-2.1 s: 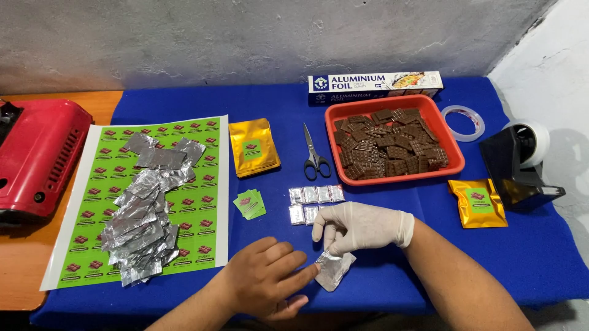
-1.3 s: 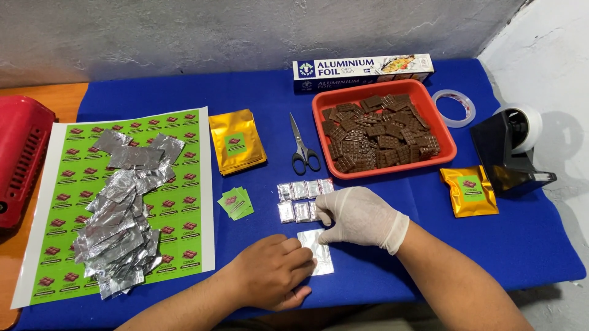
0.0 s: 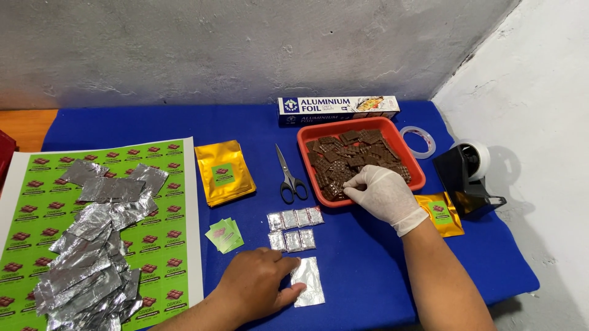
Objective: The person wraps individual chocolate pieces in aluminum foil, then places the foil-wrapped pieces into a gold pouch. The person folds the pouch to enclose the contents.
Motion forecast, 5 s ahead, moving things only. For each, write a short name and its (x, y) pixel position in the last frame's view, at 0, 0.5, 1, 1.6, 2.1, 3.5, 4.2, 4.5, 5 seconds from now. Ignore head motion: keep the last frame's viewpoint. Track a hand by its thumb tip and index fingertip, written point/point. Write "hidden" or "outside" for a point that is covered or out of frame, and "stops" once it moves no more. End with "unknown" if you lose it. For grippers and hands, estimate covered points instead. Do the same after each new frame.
chocolate piece: (347, 190) (331, 213) (301, 281) (300, 280) stops
left hand: (304, 287)/(296, 264) (299, 284)/(290, 262) (284, 284)/(278, 271) (294, 298)/(287, 273) (296, 293)/(286, 266) (297, 295)/(297, 282) (292, 295)/(295, 282) (293, 291)/(290, 286) (291, 290)/(290, 285)
right hand: (345, 189)/(346, 190) (337, 205)/(328, 203) (306, 270)/(303, 276) (307, 282)/(302, 276) (305, 282)/(305, 276) (317, 258)/(324, 261) (319, 243)/(320, 242) (325, 260)/(320, 253) (315, 252)/(315, 250)

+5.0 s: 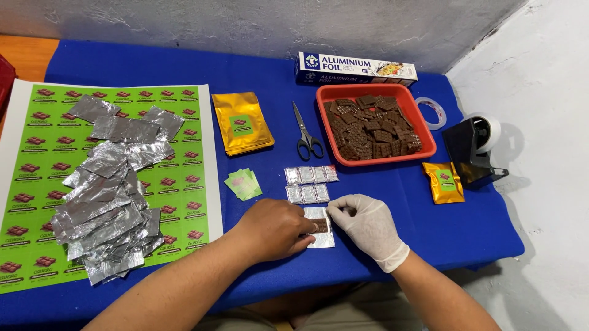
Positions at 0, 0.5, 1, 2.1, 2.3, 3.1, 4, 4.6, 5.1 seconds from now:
left hand: (308, 237)/(306, 233) (309, 236)/(306, 232) (309, 235)/(306, 232) (310, 231)/(308, 218) (310, 233)/(308, 221) (311, 236)/(311, 225) (313, 243)/(314, 222) (311, 255)/(307, 227) (311, 237)/(292, 240)
right hand: (330, 206)/(329, 205) (330, 215)/(331, 221) (326, 221)/(325, 216) (331, 225)/(324, 224) (336, 225)/(331, 221) (324, 228)/(327, 231) (316, 228)/(316, 224) (316, 225)/(315, 223) (344, 233)/(321, 214)

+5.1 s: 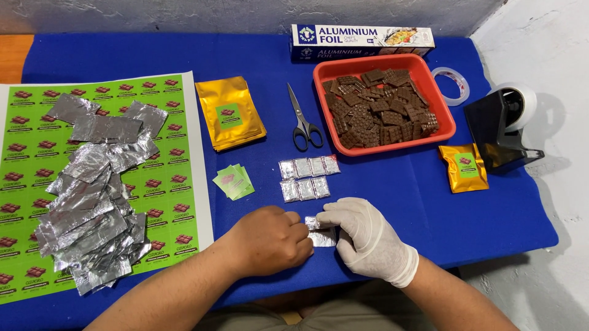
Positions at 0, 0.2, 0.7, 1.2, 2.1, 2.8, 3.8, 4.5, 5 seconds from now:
small aluminum foil wrapper: (319, 233) (320, 233) (315, 225) (314, 225) (317, 225) (324, 214) (306, 201) (311, 214) (316, 216)
left hand: (311, 241)/(290, 245) (308, 238)/(294, 243) (308, 225)/(302, 221) (311, 233)/(309, 221) (311, 226)/(309, 221) (328, 248)/(319, 207) (312, 207)/(304, 213) (318, 219)/(309, 225) (322, 220)/(312, 227)
right hand: (348, 236)/(321, 217) (348, 234)/(321, 216) (324, 234)/(318, 219) (322, 231)/(309, 220) (326, 221)/(316, 206) (323, 218)/(327, 193) (312, 199)/(314, 175) (310, 207)/(303, 176) (310, 204)/(302, 176)

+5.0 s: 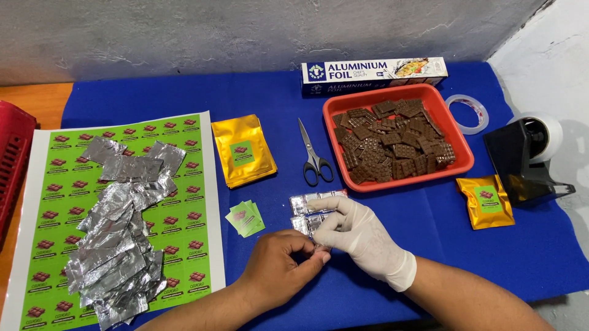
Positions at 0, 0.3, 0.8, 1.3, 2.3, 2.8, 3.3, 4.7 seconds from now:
small aluminum foil wrapper: (321, 249) (318, 246) (316, 245) (316, 246) (318, 245) (306, 233) (305, 230) (316, 245)
left hand: (327, 254)/(317, 261) (324, 249)/(313, 260) (321, 243)/(309, 259) (318, 252)/(313, 261) (320, 250)/(316, 260) (313, 237)/(305, 244) (313, 237)/(308, 240) (321, 250)/(314, 253)
right hand: (315, 237)/(308, 207) (320, 236)/(313, 196) (326, 232)/(331, 187) (315, 244)/(312, 201) (319, 242)/(309, 219) (321, 231)/(317, 237) (315, 237)/(318, 242) (312, 240)/(310, 243)

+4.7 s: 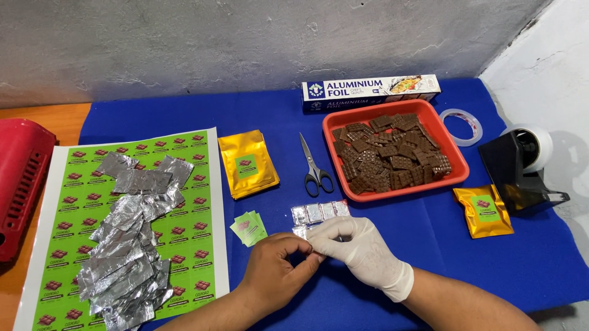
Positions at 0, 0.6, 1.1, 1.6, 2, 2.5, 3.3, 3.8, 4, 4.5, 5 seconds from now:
small aluminum foil wrapper: (316, 249) (318, 243) (315, 245) (314, 242) (312, 243) (310, 239) (308, 239) (304, 245) (302, 247) (366, 235) (353, 237)
left hand: (320, 254)/(314, 258) (319, 249)/(315, 256) (319, 247)/(313, 256) (319, 250)/(313, 255) (317, 248)/(312, 254) (316, 247)/(314, 236) (315, 241)/(315, 231) (312, 239)/(309, 245) (313, 239)/(313, 242) (285, 221)/(274, 197) (286, 221)/(275, 192)
right hand: (312, 244)/(310, 248) (322, 229)/(316, 200) (317, 247)/(314, 208) (317, 237)/(310, 206) (318, 243)/(316, 212) (316, 236)/(311, 204) (306, 245)/(300, 223) (303, 240)/(297, 229) (305, 242)/(298, 232) (377, 245)/(365, 193) (363, 244)/(359, 202)

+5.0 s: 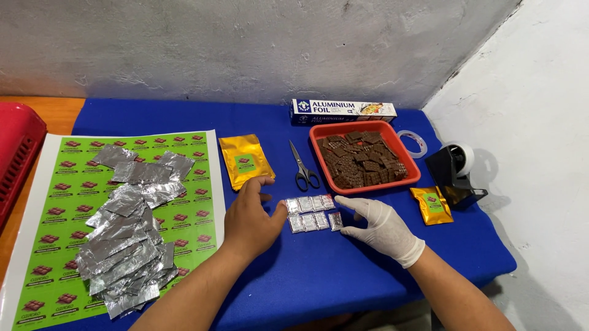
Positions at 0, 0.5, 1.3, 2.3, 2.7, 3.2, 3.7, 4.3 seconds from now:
gold pouch with green label: (246, 161) (246, 161) (246, 161) (254, 154) (274, 181) (300, 215) (296, 206) (298, 211)
left hand: (281, 206)/(270, 183) (277, 215)/(273, 188) (261, 211)/(256, 187) (255, 203)/(224, 175) (282, 189)/(279, 205) (290, 221)/(289, 222) (275, 207)/(260, 179) (280, 211)/(266, 184)
right hand: (341, 231)/(337, 197) (338, 225)/(334, 199) (288, 167)/(281, 158) (265, 151)/(270, 156) (295, 181)/(289, 184) (324, 199)/(319, 168) (314, 210)/(307, 179) (319, 208)/(308, 189)

